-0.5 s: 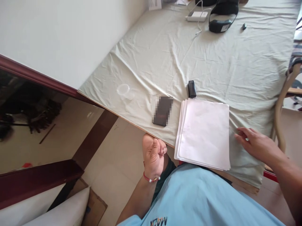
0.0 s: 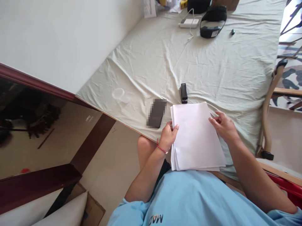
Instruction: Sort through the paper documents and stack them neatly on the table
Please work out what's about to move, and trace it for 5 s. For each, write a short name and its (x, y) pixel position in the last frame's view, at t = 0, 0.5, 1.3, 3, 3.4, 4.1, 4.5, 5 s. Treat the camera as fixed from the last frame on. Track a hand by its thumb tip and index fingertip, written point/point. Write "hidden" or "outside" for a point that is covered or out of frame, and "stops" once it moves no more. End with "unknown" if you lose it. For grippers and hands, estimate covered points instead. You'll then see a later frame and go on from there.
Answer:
stack of white paper documents: (196, 136) (193, 135) (200, 130) (198, 129) (199, 131) (198, 128) (201, 132) (198, 132)
left hand: (179, 125)/(176, 124) (176, 120)/(174, 119) (171, 119)/(172, 119) (170, 120)/(169, 120) (170, 120)/(172, 119) (172, 120)/(170, 123) (172, 121)/(165, 115) (173, 121)/(175, 120)
right hand: (209, 119)/(212, 114) (207, 116)/(207, 115) (218, 112)/(218, 115) (214, 112)/(216, 114) (213, 113)/(216, 119) (213, 112)/(214, 114) (224, 110)/(224, 112) (214, 113)/(215, 113)

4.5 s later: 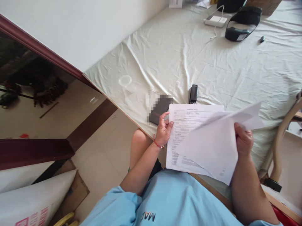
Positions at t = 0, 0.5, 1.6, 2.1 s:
left hand: (174, 121)/(168, 113) (176, 122)/(178, 121) (176, 122)/(175, 124) (174, 121)/(174, 126)
right hand: (234, 123)/(233, 125) (222, 124)/(223, 124) (220, 124)/(220, 124) (229, 123)/(229, 126)

